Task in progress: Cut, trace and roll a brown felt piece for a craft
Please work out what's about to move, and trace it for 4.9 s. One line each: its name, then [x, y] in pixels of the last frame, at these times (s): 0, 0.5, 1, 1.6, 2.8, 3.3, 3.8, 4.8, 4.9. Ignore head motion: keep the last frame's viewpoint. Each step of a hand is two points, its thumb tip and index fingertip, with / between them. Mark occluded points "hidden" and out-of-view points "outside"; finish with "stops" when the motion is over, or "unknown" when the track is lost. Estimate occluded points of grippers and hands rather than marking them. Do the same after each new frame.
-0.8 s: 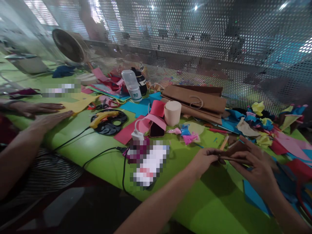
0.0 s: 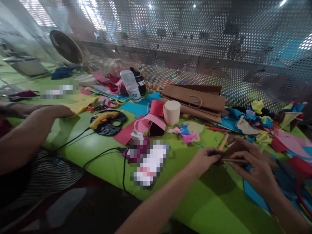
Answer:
left hand: [225, 158]/[226, 156] [227, 161]/[228, 158] [227, 161]/[229, 157] [225, 160]/[225, 151] [224, 158]/[220, 156] [229, 158]/[221, 150] [228, 160]/[224, 159] stops
right hand: [232, 161]/[232, 159] [232, 160]/[233, 161] [233, 160]/[234, 159] [234, 158]/[237, 162] [234, 158]/[232, 157] [233, 160]/[230, 159] [230, 162]/[230, 162] [238, 157]/[238, 143] [239, 156]/[240, 145]

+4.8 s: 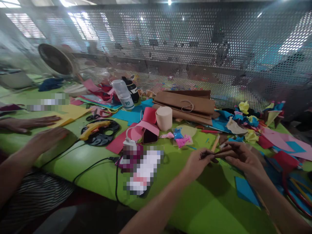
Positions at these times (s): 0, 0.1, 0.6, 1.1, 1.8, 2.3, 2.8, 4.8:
small brown felt piece: [217, 154] [219, 155] [220, 158] [216, 172] [220, 155] [223, 152] [219, 151] [218, 150]
left hand: [216, 156]/[215, 157] [216, 156]/[214, 158] [218, 158]/[214, 161] [224, 166]/[226, 173] [220, 160]/[217, 158] [217, 158]/[217, 157] [211, 152]/[211, 155] [209, 157]/[212, 157]
right hand: [227, 156]/[227, 143] [228, 155]/[228, 144] [227, 159]/[226, 154] [223, 170]/[223, 166] [225, 161]/[224, 158] [229, 154]/[229, 155] unknown

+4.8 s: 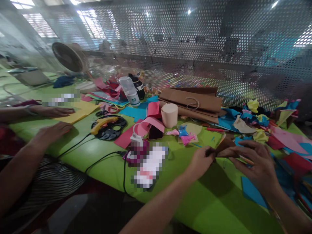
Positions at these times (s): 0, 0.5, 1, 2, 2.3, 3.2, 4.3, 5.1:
small brown felt piece: [224, 149] [223, 150] [224, 156] [226, 155] [225, 156] [221, 168] [226, 159] [226, 160]
left hand: [214, 155]/[218, 156] [217, 156]/[220, 158] [220, 160]/[225, 157] [219, 157]/[222, 157] [217, 157]/[220, 162] [227, 162]/[227, 171] [228, 165]/[227, 162] [229, 166]/[229, 160]
right hand: [233, 157]/[231, 148] [227, 159]/[224, 157] [228, 157]/[227, 156] [231, 157]/[231, 146] [232, 156]/[232, 152] [229, 165]/[228, 165] [229, 160]/[227, 161] [228, 162]/[227, 163]

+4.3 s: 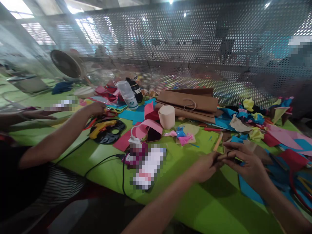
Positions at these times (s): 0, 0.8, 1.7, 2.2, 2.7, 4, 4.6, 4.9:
small brown felt piece: [222, 158] [222, 158] [224, 156] [224, 153] [222, 153] [223, 152] [222, 154] [220, 155]
left hand: [224, 164]/[224, 161] [226, 164]/[226, 159] [225, 159]/[225, 161] [221, 158]/[221, 159] [218, 156]/[221, 156] [217, 154]/[221, 152] [221, 159]/[219, 164] [224, 167]/[226, 155]
right hand: [225, 159]/[223, 159] [224, 161]/[223, 161] [225, 159]/[222, 159] [230, 152]/[225, 152] [228, 153]/[223, 152] [228, 152]/[225, 151] [226, 154]/[227, 157] [222, 158]/[223, 160]

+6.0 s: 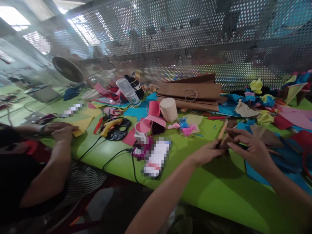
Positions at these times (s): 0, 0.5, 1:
left hand: [230, 152]/[231, 147] [225, 145]/[228, 146] [223, 145]/[227, 145]

